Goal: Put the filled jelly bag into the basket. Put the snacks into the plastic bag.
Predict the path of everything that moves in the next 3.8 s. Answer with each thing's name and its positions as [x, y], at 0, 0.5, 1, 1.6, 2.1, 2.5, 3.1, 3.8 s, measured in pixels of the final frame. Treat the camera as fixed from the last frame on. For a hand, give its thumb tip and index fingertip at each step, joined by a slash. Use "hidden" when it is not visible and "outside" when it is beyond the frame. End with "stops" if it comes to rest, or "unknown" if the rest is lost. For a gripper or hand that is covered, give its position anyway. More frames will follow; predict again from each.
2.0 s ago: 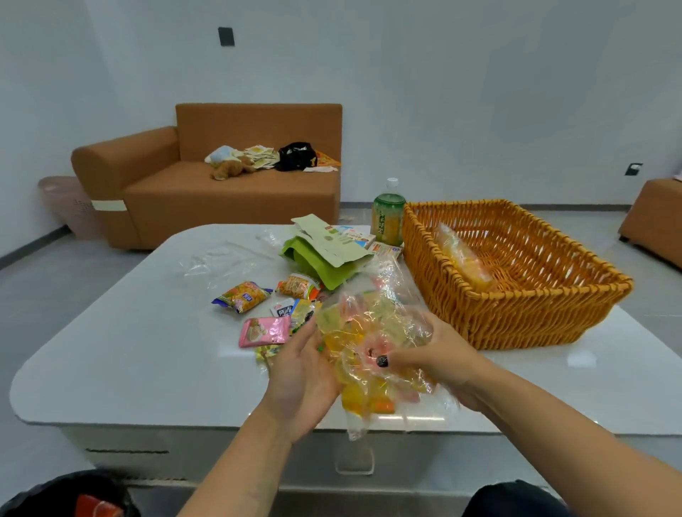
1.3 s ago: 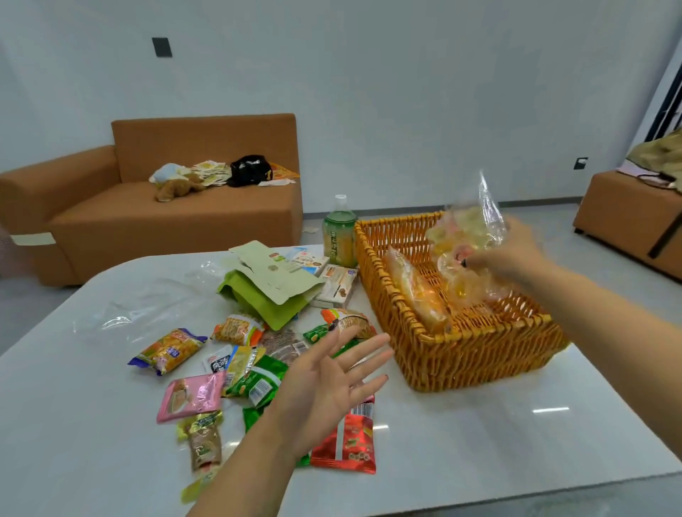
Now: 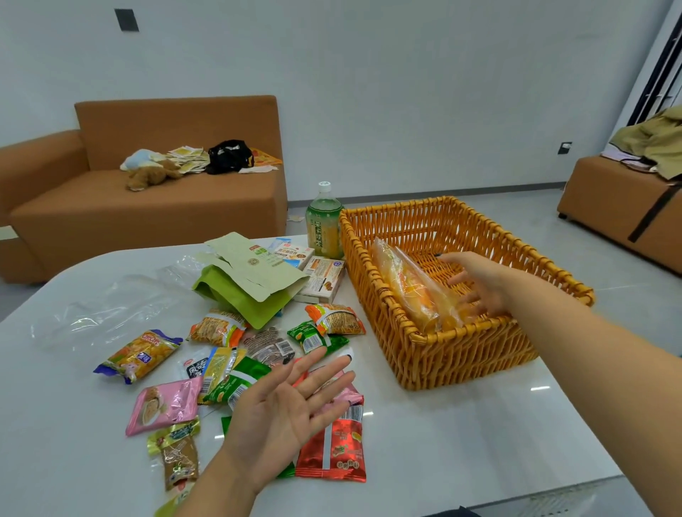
clear bag filled with jelly cups: [448, 309] [449, 308] [450, 326] hidden hidden hidden hidden hidden
clear plastic bag with white lettering: [123, 304] [123, 304] [123, 304] [123, 304] [123, 304] [111, 309] [119, 313] [222, 512]
left hand: [307, 366]/[332, 348] [318, 358]/[330, 348] [247, 382]/[255, 352] [165, 386]/[159, 354] [173, 306]/[166, 270] [169, 302]/[174, 298] [86, 355]/[89, 352] outside
right hand: [432, 262]/[443, 273] [416, 259]/[424, 280] [340, 357]/[339, 311] [255, 412]/[240, 390] [252, 379]/[240, 363] [263, 376]/[252, 364] [266, 397]/[256, 394] [416, 375]/[352, 369]

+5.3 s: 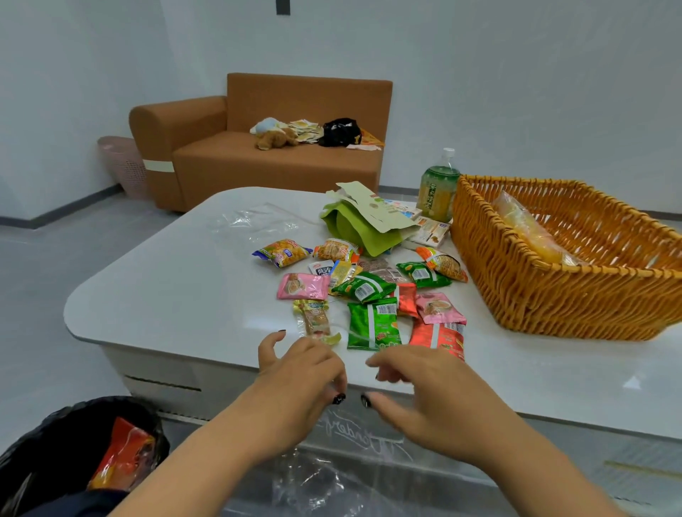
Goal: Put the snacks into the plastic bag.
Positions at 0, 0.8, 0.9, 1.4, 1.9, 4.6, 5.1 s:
clear plastic bag with white lettering: [341, 453] [393, 347] [398, 341] [397, 345] [389, 365] [429, 453] [436, 444]
left hand: [329, 406]/[338, 391] [324, 379]/[285, 337] [319, 360]/[294, 337] [298, 314]/[314, 332] [277, 295]/[290, 294] [326, 320]/[353, 339] [327, 433]/[336, 320]
right hand: [364, 388]/[361, 361] [450, 319]/[452, 318] [450, 315]/[451, 317] [458, 305]/[444, 316] [465, 340]/[429, 323] unknown

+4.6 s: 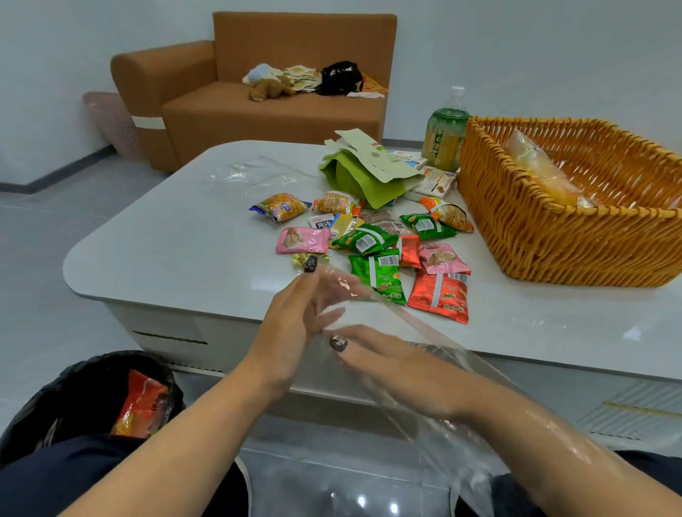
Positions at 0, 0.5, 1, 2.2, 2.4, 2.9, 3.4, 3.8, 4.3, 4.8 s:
clear plastic bag with white lettering: [426, 389] [436, 379] [439, 365] [317, 193] [285, 192] [282, 190] [278, 183] [265, 188] [302, 197] [315, 185]
red snack packet with cartoon face: [440, 294] [440, 294] [440, 294] [440, 294] [440, 294] [421, 278] [424, 264] [429, 272] stops
orange-edged snack stick packet: [448, 214] [448, 214] [448, 214] [448, 214] [448, 214] [448, 214] [448, 214] [448, 214] [448, 214] [437, 205]
left hand: [322, 266]/[352, 286] [323, 373]/[334, 268] [336, 410]/[343, 281] [283, 257]/[242, 239] [271, 252]/[228, 238] [272, 253]/[228, 241] [270, 250]/[226, 239] [259, 249]/[215, 243] [294, 266]/[249, 244] [310, 250]/[277, 240]

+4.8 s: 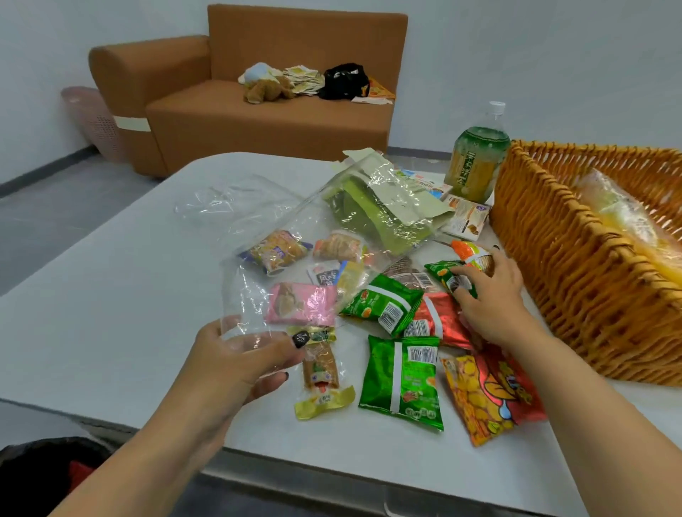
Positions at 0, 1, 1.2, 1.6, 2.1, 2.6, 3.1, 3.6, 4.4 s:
clear plastic bag with white lettering: [320, 243] [347, 261] [353, 294] [405, 375] outside outside outside [471, 484] [231, 210]
orange-edged snack stick packet: [474, 256] [488, 254] [526, 264] [463, 369] outside [368, 514] outside outside [180, 278]
left hand: [312, 355]/[265, 313] [315, 366]/[245, 289] [302, 397]/[231, 300] [322, 483]/[263, 338] [323, 402]/[336, 392] [344, 448]/[372, 409] [350, 496]/[367, 441] [304, 397]/[323, 381] [144, 239]/[166, 255]
right hand: [454, 284]/[451, 267] [508, 278]/[522, 234] [557, 289]/[534, 259] [536, 389]/[480, 361] unknown

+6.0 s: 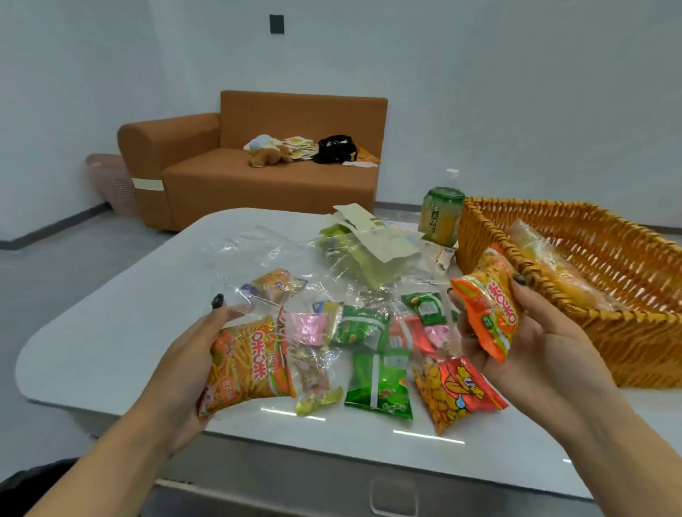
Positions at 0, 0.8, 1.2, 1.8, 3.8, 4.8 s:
clear plastic bag with white lettering: [330, 320] [387, 379] [399, 393] [419, 417] [242, 296] [363, 373]
orange-edged snack stick packet: [248, 362] [289, 401] [300, 424] [319, 462] [219, 367] [285, 411]
orange-edged snack stick packet: [490, 302] [397, 370] [371, 372] [343, 375] [179, 311] [290, 330]
blue-edged snack stick packet: [274, 287] [274, 287] [274, 287] [274, 287] [305, 270] [428, 355]
left hand: [232, 303]/[259, 306] [289, 333]/[316, 340] unknown
right hand: [511, 285]/[462, 273] [408, 360]/[382, 352] unknown

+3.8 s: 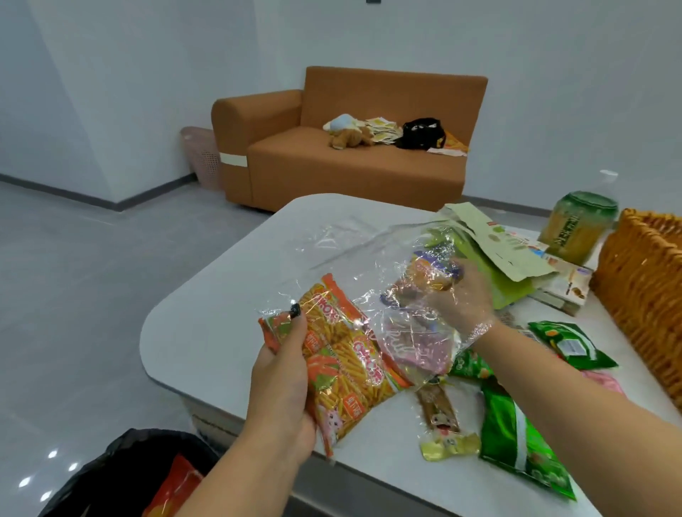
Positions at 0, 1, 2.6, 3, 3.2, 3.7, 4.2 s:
clear plastic bag with white lettering: [378, 309] [545, 442] outside outside outside [440, 361] [430, 374]
orange-edged snack stick packet: [352, 389] [443, 471] outside outside outside [399, 450] [378, 462]
orange-edged snack stick packet: [314, 320] [447, 367] hidden hidden hidden [413, 356] [396, 369]
blue-edged snack stick packet: [424, 277] [654, 442] [504, 477] [493, 492] [475, 469] [345, 366] [330, 372]
large green snack packet: outside outside outside outside outside outside [642, 499]
left hand: [312, 311]/[318, 318] [440, 361]/[447, 362] outside/[553, 504] outside/[538, 482] [568, 507]/[514, 470] [383, 348]/[409, 369] [374, 367]/[383, 367]
right hand: [422, 292]/[444, 267] outside/[656, 428] [549, 511]/[560, 496] outside outside/[565, 500] [518, 446]/[515, 386] [513, 447]/[492, 386]

